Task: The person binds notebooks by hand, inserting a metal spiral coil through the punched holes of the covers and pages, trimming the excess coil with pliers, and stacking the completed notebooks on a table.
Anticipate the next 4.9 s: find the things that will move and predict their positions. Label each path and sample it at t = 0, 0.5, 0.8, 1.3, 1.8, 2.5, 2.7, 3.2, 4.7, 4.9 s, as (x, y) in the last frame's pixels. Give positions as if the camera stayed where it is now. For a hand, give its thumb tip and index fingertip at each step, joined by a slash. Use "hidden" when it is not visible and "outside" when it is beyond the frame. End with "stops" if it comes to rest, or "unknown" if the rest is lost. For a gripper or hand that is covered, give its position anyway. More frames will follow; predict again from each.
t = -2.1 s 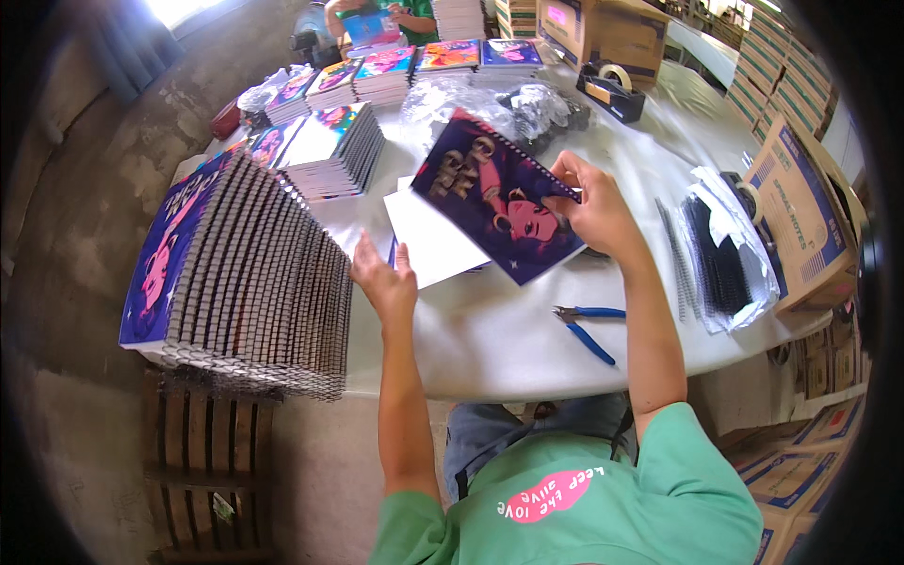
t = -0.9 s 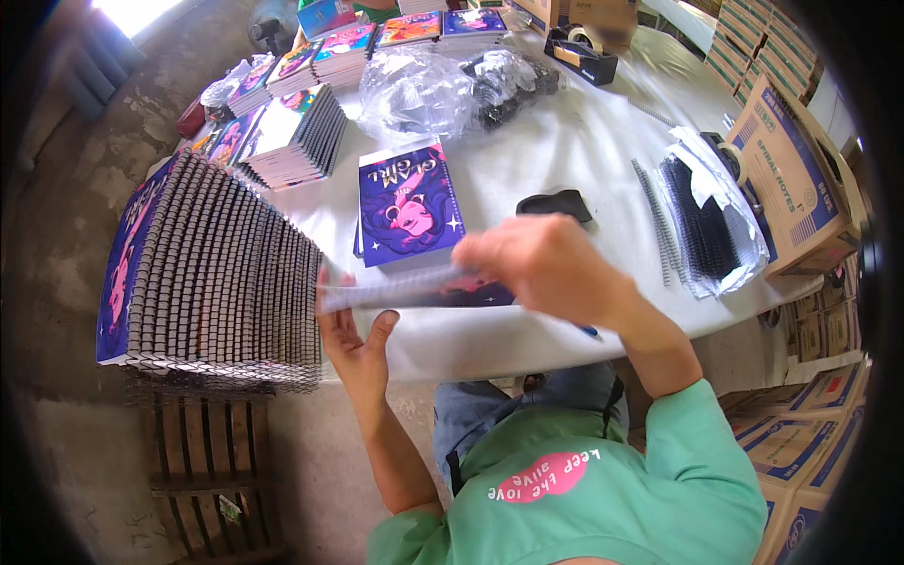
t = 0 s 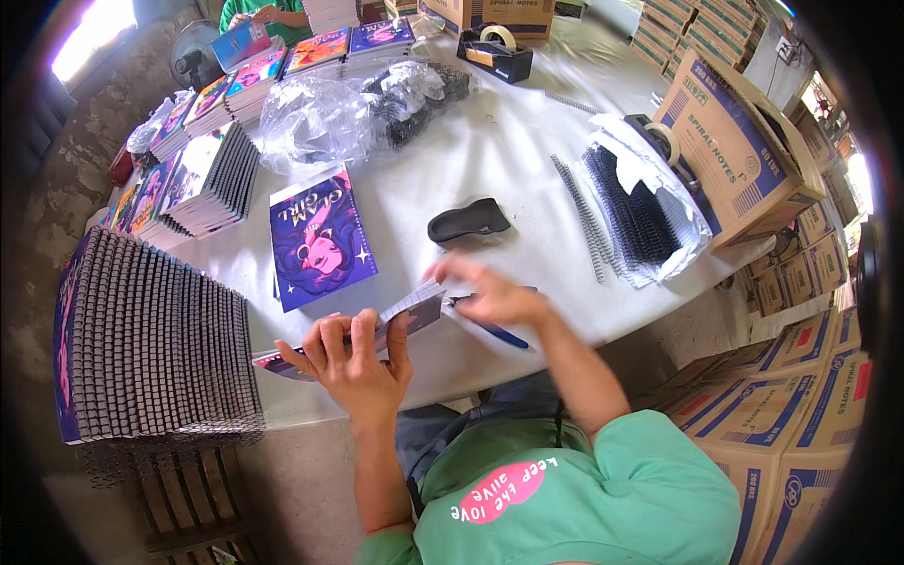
purple Glam Girl notebook: (353, 336) (359, 335) (367, 347) (365, 351) (368, 361) (371, 368) (369, 371) (373, 353) (384, 361) (399, 365)
black rubber pad: (468, 222) (468, 222) (468, 222) (468, 222) (468, 222) (468, 222) (468, 222) (484, 207) (365, 329) (360, 364)
metal spiral coil: (579, 215) (584, 201) (563, 197) (548, 238) (511, 327) (476, 342) (471, 340) (523, 329) (457, 347) (437, 361)
left hand: (398, 318)/(365, 315) (411, 310)/(385, 299) (416, 322)/(397, 314) (417, 324)/(395, 295) (427, 345)/(414, 325) (435, 346)/(394, 327) (437, 347)/(394, 352) (459, 338)/(398, 337) (384, 347)/(325, 359) (396, 366)/(311, 357)
right hand: (457, 288)/(445, 262) (590, 170)/(574, 140) (559, 177)/(538, 162) (507, 324)/(484, 244) (495, 304)/(467, 273) (483, 330)/(470, 302) (493, 327)/(470, 314) (496, 221)/(476, 206) (388, 301)/(362, 300) (383, 316)/(361, 309)

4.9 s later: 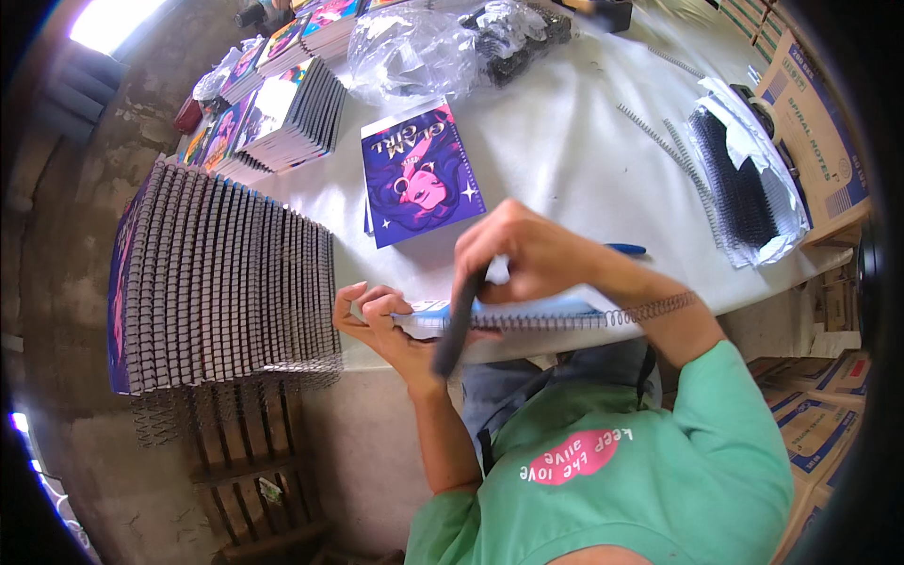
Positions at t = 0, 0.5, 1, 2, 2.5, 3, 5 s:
purple Glam Girl notebook: (501, 316) (492, 302) (492, 298) (495, 247) (486, 244) (465, 249) (122, 277)
purple Glam Girl notebook: (421, 175) (421, 175) (421, 175) (421, 175) (421, 175) (421, 175) (442, 157)
blue-handled pliers: (614, 254) (614, 254) (614, 254) (546, 338) (544, 375) (620, 255) hidden
black rubber pad: (460, 314) (434, 253) (459, 205) (601, 211) stops
metal spiral coil: (565, 321) (529, 295) (514, 288) (491, 221) (494, 218) (425, 188) (144, 275)
left hand: (498, 317)/(406, 302) (476, 311)/(373, 296) (451, 303)/(389, 290) (464, 309)/(450, 300) (470, 308)/(460, 301) (335, 353)/(294, 315) (440, 194)/(396, 185)
right hand: (489, 262)/(467, 253) (463, 262)/(438, 257) (499, 191)/(479, 181) (549, 372)/(530, 328) (564, 384)/(526, 346) (614, 263)/(621, 205) (470, 144)/(486, 134)

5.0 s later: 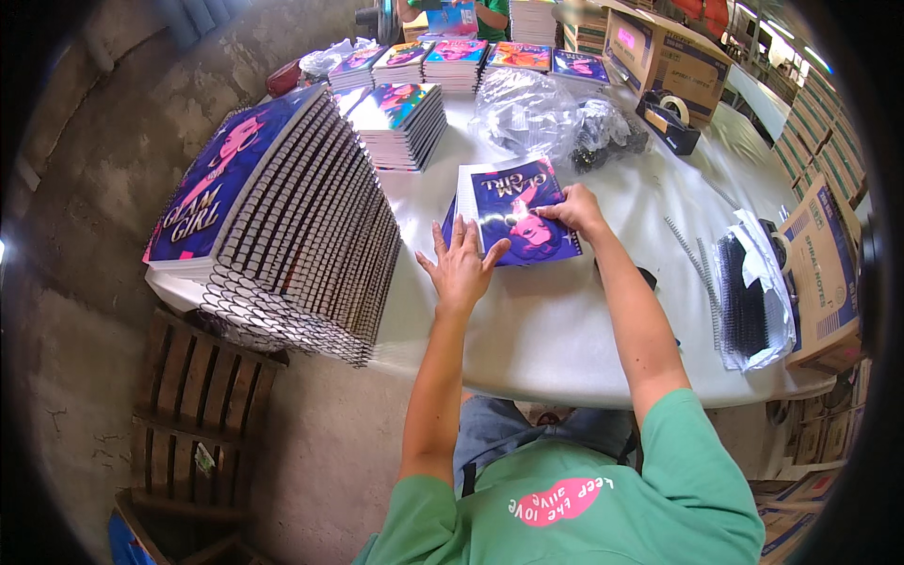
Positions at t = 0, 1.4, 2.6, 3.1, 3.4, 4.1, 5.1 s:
purple Glam Girl notebook: (523, 212) (526, 302) (519, 317) (523, 318) (522, 321) (532, 327) (570, 331)
black rubber pad: (646, 278) (646, 278) (646, 278) (646, 278) (646, 278) (686, 320) (611, 277)
metal spiral coil: (692, 261) (692, 261) (662, 305) (643, 308) (649, 324) (659, 336) (619, 326)
left hand: (508, 242)/(468, 223) (495, 316)/(452, 271) (589, 318)/(590, 283) (587, 317)/(580, 277) (587, 318)/(561, 302) (607, 338)/(557, 326) (582, 336)/(520, 310)
right hand: (538, 212)/(552, 209) (588, 319)/(588, 282) (640, 288)/(629, 268) (629, 323)/(619, 295) (636, 315)/(621, 303) (639, 309)/(634, 300) (601, 280)/(588, 275)

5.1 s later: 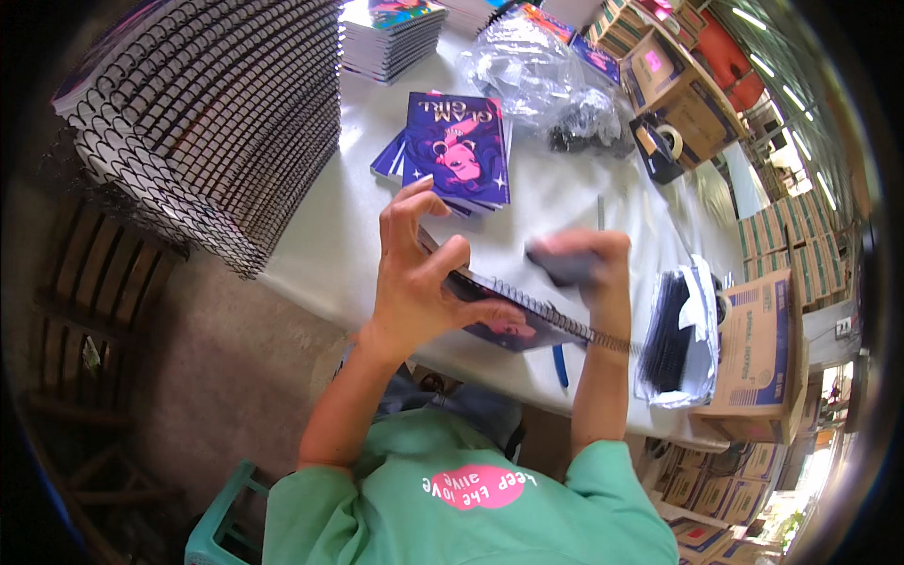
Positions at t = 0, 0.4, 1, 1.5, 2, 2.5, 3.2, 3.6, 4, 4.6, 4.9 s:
purple Glam Girl notebook: (494, 304) (496, 310) (501, 307) (495, 246) (498, 243) (488, 249) hidden hidden (157, 13) outside outside
blue-handled pliers: (559, 356) (559, 356) (559, 356) (558, 337) (518, 325) (528, 326) (552, 336) stops
black rubber pad: (565, 264) (528, 232) (478, 232) (541, 230) stops
metal spiral coil: (558, 319) (532, 323) (517, 297) (509, 231) (512, 217) (497, 208) hidden hidden (205, 11) outside outside
left hand: (513, 315)/(454, 262) (499, 313)/(435, 243) (486, 301)/(415, 225) (447, 256)/(438, 226) (438, 264)/(454, 227) (405, 237)/(380, 195) unknown
right hand: (549, 263)/(538, 252) (523, 257)/(511, 238) (490, 243)/(470, 217) (546, 351)/(567, 322) (478, 344)/(488, 290) (511, 338)/(521, 305) unknown

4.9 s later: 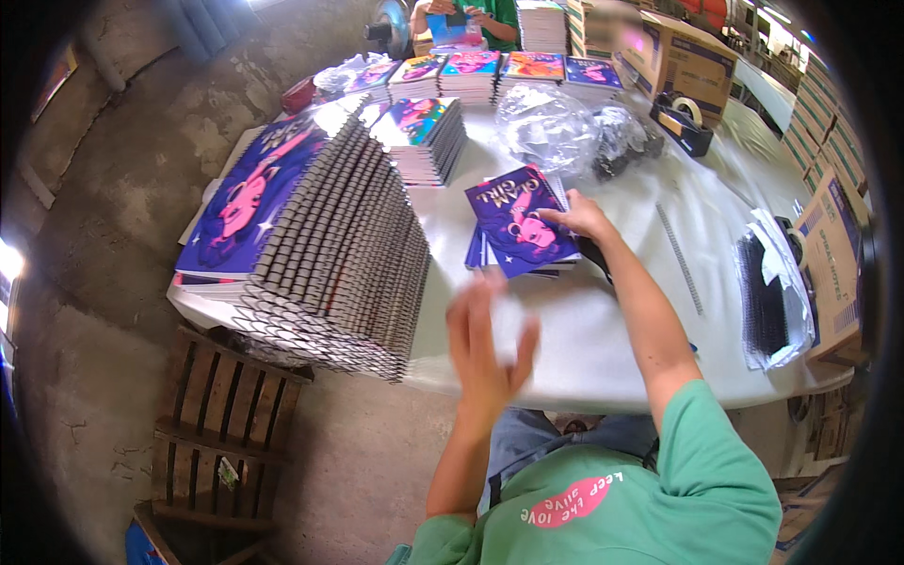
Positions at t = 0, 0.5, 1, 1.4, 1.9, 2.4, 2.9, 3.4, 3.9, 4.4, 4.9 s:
purple Glam Girl notebook: (521, 219) (559, 221) (544, 321) (537, 323) (549, 326) (553, 328) (558, 327) stops
black rubber pad: (593, 254) (593, 254) (593, 254) (593, 254) (593, 254) (593, 254) (593, 254) (593, 254) (650, 233) (643, 308) (626, 279)
metal spiral coil: (681, 258) (681, 258) (681, 258) (681, 258) (677, 259) (654, 309) (670, 321) (670, 317) (665, 322) (669, 334) (648, 333)
left hand: (522, 329)/(484, 296) (517, 261)/(467, 236) (503, 341)/(482, 321) (525, 348)/(468, 313) (603, 329)/(586, 326) (613, 331)/(593, 319) (608, 327)/(581, 304) (612, 335)/(577, 329) (619, 334)/(573, 330) (623, 336)/(574, 327) (627, 343)/(575, 293)
right hand: (539, 213)/(570, 199) (588, 215)/(581, 192) (589, 311)/(593, 282) (582, 343)/(581, 315) (656, 219)/(664, 201) (653, 315)/(644, 298) (655, 335)/(644, 306) (631, 246)/(619, 231) (647, 249)/(634, 227) (642, 320)/(636, 312) (623, 301)/(609, 290)

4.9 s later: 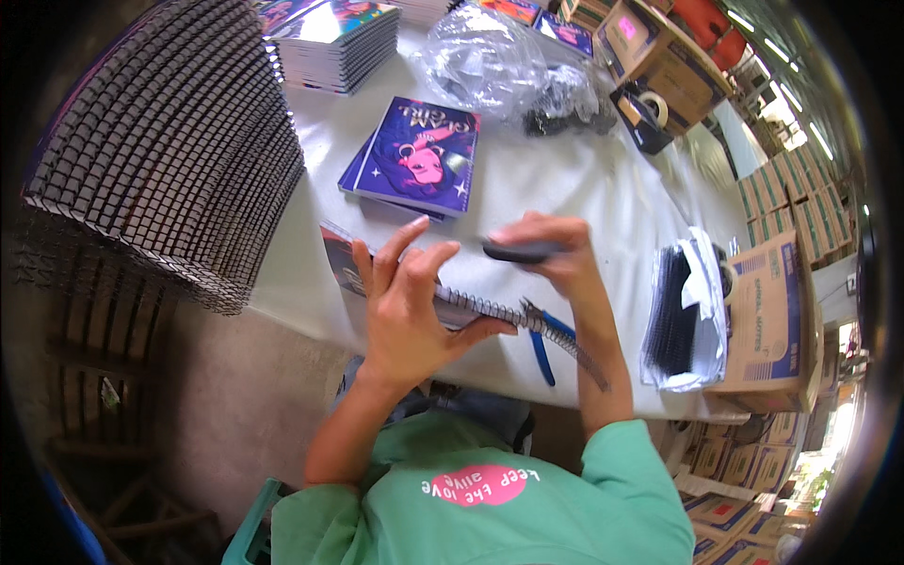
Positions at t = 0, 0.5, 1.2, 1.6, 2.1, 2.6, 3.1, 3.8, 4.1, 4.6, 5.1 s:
purple Glam Girl notebook: (424, 292) (442, 307) (456, 317) (473, 312) (482, 261) (473, 256) (438, 261) hidden (115, 25) (106, 71) (72, 75)
blue-handled pliers: (544, 336) (544, 336) (544, 336) (544, 336) (556, 332) (493, 358) (523, 324) (561, 381) stops
black rubber pad: (525, 250) (548, 299) (443, 311) (508, 215) (562, 253) stops
metal spiral coil: (537, 323) (513, 325) (509, 343) (496, 298) (495, 246) (489, 261) (444, 229) (51, 115) hidden hidden hidden
left hand: (509, 325)/(455, 249) (465, 315)/(403, 276) (456, 310)/(372, 251) (426, 281)/(384, 261) (433, 276)/(419, 251) (436, 295)/(431, 273) (368, 257)/(350, 240) unknown
right hand: (516, 273)/(501, 256) (508, 275)/(490, 260) (465, 292)/(443, 272) (531, 240)/(518, 210) (531, 363)/(559, 322) (482, 403)/(482, 345) (511, 355)/(525, 311) unknown

